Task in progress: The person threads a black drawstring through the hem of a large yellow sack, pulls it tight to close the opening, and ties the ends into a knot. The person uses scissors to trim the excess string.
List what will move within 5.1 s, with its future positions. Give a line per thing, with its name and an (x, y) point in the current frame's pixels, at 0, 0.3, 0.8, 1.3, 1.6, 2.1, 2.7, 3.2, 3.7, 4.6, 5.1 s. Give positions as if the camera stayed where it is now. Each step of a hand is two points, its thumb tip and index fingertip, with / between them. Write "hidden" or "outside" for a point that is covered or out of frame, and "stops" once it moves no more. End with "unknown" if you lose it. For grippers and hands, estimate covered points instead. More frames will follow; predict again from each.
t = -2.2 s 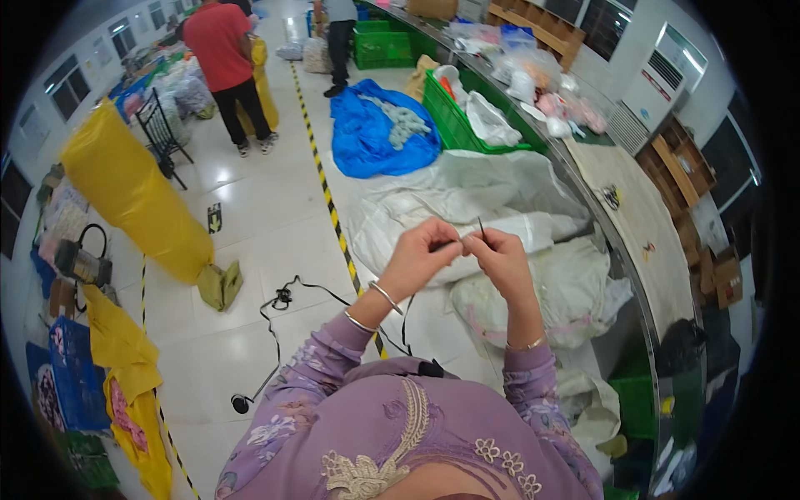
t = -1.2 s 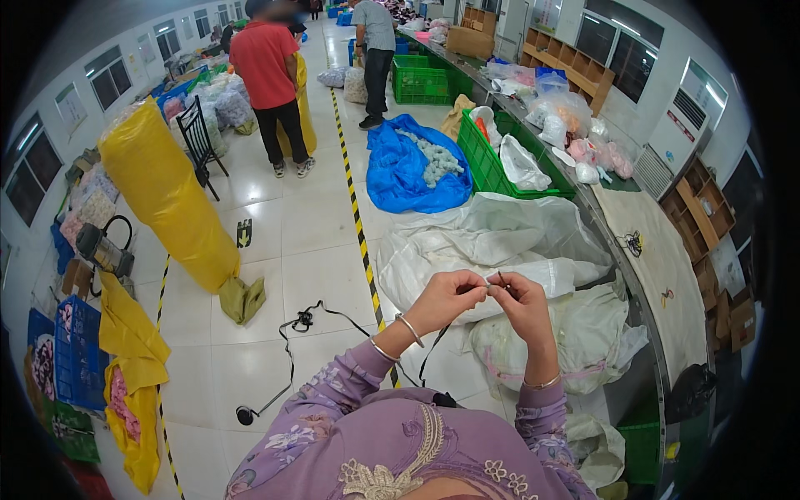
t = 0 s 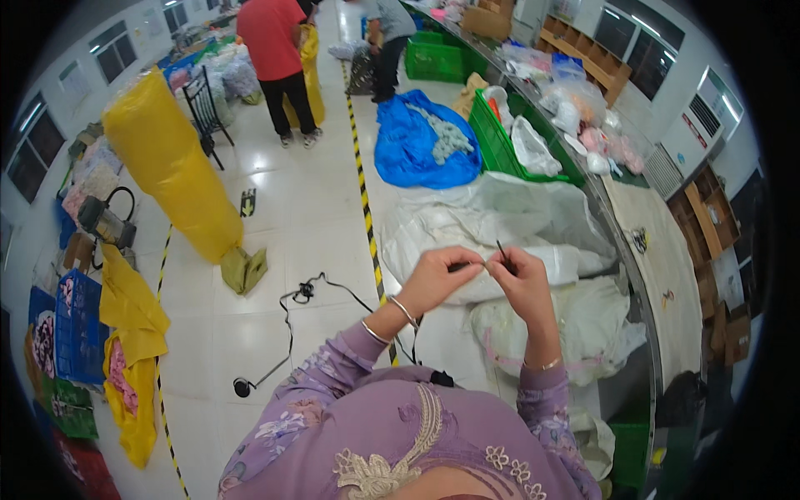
large metal needle: (504, 255) (488, 244) (484, 260) (482, 262) (482, 262) stops
long black string: (414, 340) (416, 315) (412, 315) (414, 313) (414, 314) (425, 311) (430, 305) stops
left hand: (476, 270)/(477, 265) (457, 252)/(461, 248) (460, 254)/(461, 251) (458, 255)/(460, 253) (458, 257)/(460, 254) stops
right hand: (490, 264)/(492, 267) (493, 252)/(490, 252) (479, 262)/(478, 260) (479, 264)/(478, 262) (479, 264)/(478, 264) (478, 265)/(476, 264) (474, 266)/(471, 269) (473, 262)/(469, 267) (474, 269)/(470, 273) stops

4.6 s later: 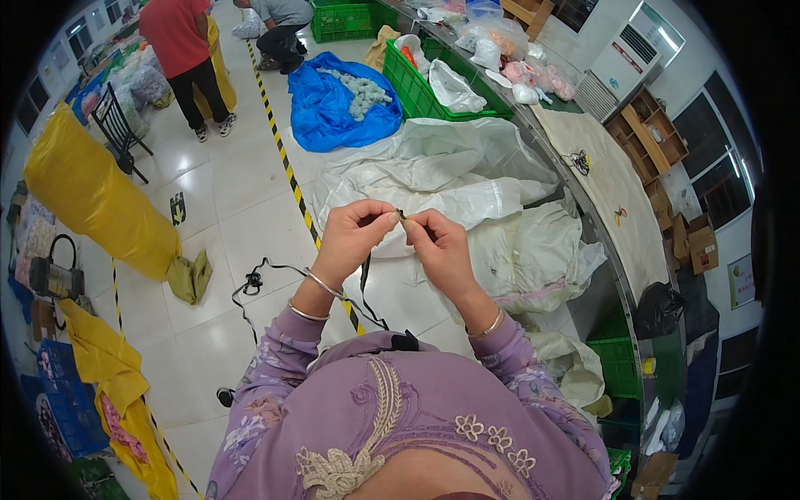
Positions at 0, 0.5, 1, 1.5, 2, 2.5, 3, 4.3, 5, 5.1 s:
large metal needle: (406, 220) (406, 219) (403, 213) (406, 248) (405, 255) (408, 253) (410, 268) (229, 316) (476, 219) (486, 218)
long black string: (365, 272) (368, 267) (367, 263) (368, 280) (372, 273) (376, 269) (386, 261) (414, 272) (407, 195) (424, 186)
left hand: (394, 219)/(395, 218) (389, 215)/(392, 215) (389, 208)/(395, 210) (392, 213)/(399, 215) (401, 220)/(403, 224) (409, 227)/(412, 227) (412, 235)/(412, 241) (249, 311)/(242, 310) (421, 198)/(441, 207) (444, 198)/(460, 213)
right hand: (409, 225)/(408, 231) (405, 222)/(405, 230) (403, 218)/(401, 227) (412, 220)/(409, 218) (416, 216)/(411, 211) (415, 218)/(422, 217) (432, 205)/(427, 199) (599, 222)/(594, 227) (453, 221)/(450, 202) (467, 209)/(462, 198)

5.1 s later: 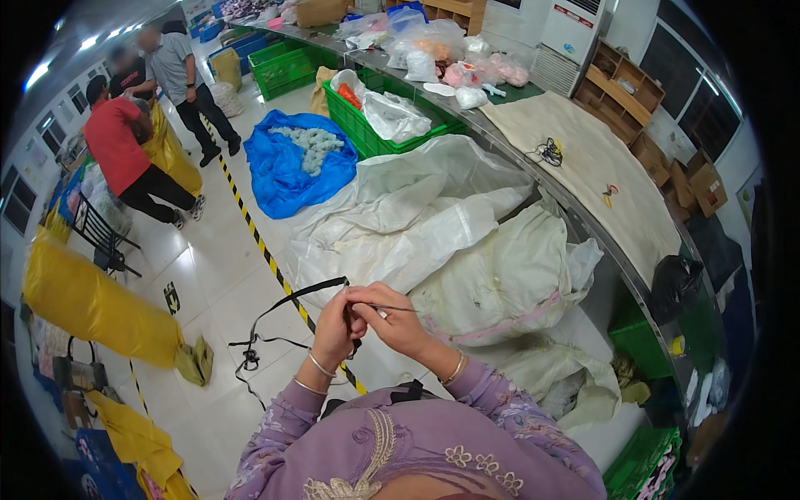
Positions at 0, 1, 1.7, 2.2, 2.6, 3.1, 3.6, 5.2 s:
large metal needle: (389, 307) (284, 205) (505, 170) (577, 166) (463, 195) (261, 256) (225, 296) (174, 354)
long black string: (311, 289) (262, 271) (283, 198) (318, 239) (272, 240) (196, 385) (192, 417) (154, 423)
left hand: (344, 290)/(366, 302) (268, 243)/(273, 252) (243, 235)/(236, 249) (159, 254)/(154, 267) (188, 249)/(185, 263) (144, 443)/(150, 447) (148, 475)/(155, 476) (157, 478)/(161, 479)
right hand: (362, 304)/(353, 293) (265, 228)/(263, 236) (343, 135)/(337, 141) (562, 169)/(562, 170) (379, 178)/(378, 184) (268, 257)/(272, 262) (232, 294)/(236, 300) (178, 355)/(183, 358)

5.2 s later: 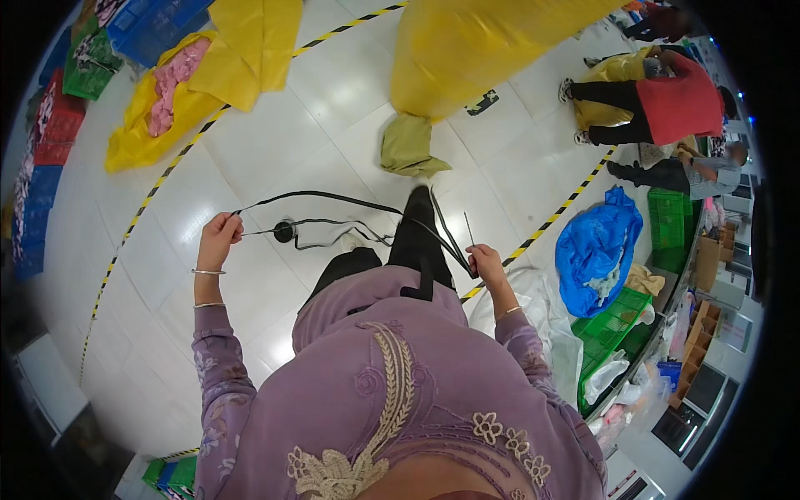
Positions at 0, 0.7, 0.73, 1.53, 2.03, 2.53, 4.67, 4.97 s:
large metal needle: (470, 232) (433, 115) (434, 111) (335, 49) (255, 89) (267, 95) hidden hidden
long black string: (350, 200) (325, 128) (325, 123) (317, 65) (278, 86) (282, 86) hidden hidden
olive green woven sheet: (411, 147) (411, 147) (411, 147) (411, 147) (411, 147) (346, 90) (515, 10) (512, 5)
left hand: (237, 216)/(240, 223) (221, 168)/(223, 176) (221, 164)/(222, 171) (301, 68)/(308, 75) (251, 93)/(248, 88) (270, 97)/(274, 102) unknown
right hand: (473, 250)/(466, 251) (442, 134)/(436, 139) (442, 125)/(437, 131) (345, 60)/(341, 65) (327, 60)/(326, 58) (338, 62)/(342, 62) outside outside

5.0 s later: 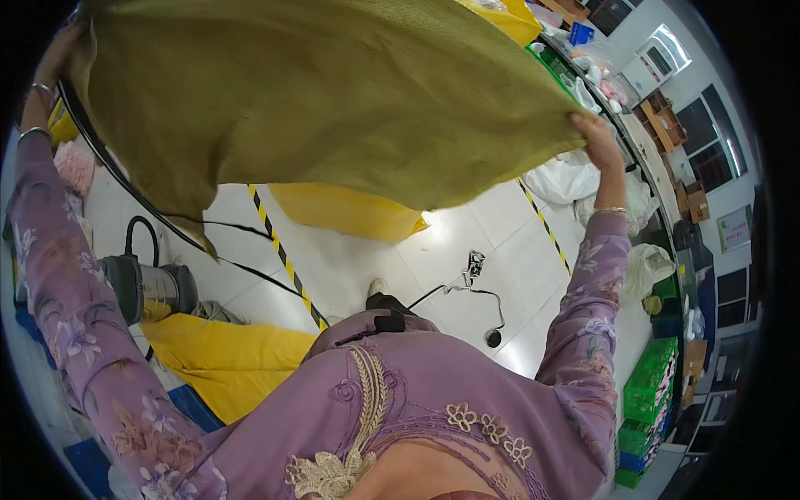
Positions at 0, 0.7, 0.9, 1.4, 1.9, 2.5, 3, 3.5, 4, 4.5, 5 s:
long black string: hidden (162, 169) (165, 136) (215, 69) (210, 120) (193, 58) outside (212, 19) (210, 24) (218, 19) (222, 17)
olive green woven sheet: (319, 106) (348, 116) (341, 80) outside (358, 55) (336, 24) (342, 33) (356, 32) (359, 52) (366, 54) (355, 54)
right hand: (570, 115)/(562, 111) (611, 101)/(612, 109) (623, 91)/(615, 83) outside (510, 19)/(514, 29) outside outside outside outside outside outside

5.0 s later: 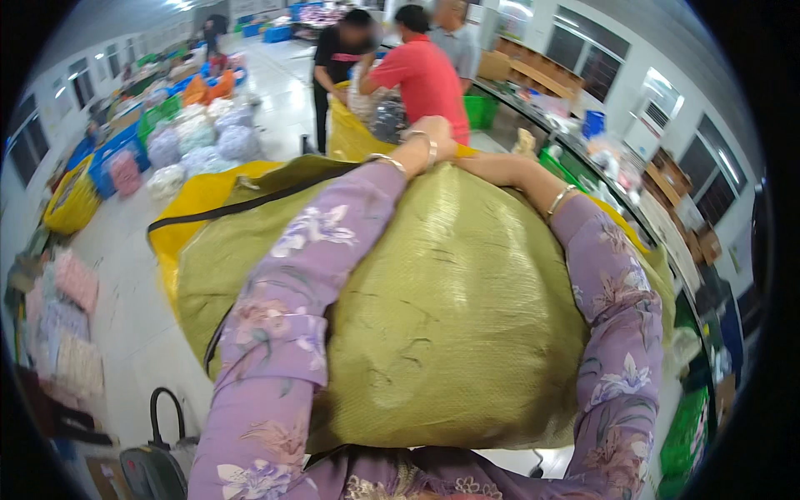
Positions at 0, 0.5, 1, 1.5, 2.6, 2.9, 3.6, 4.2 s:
large metal needle: hidden hidden hidden (308, 65) (274, 124) (266, 140) (229, 166) (218, 194)
long black string: (225, 210) (227, 210) (235, 209) (228, 208) (234, 232) (243, 215) (208, 245) (195, 275)
olive green woven sheet: (425, 300) (417, 298) (440, 302) (401, 297) (339, 303) (342, 301) (485, 328) (409, 369)
left hand: (451, 141)/(448, 142) (455, 143)/(451, 142) (456, 147)/(454, 146) (297, 81)/(284, 83) (261, 182)/(248, 180) (255, 163)/(249, 171) (220, 192)/(216, 201) (209, 223)/(191, 224)
right hand: (457, 168)/(453, 172) (465, 175)/(466, 172) (446, 167)/(437, 165) (457, 158)/(460, 157) (291, 201)/(292, 179) (284, 205)/(287, 182) (260, 231)/(264, 223) (210, 324)/(235, 295)

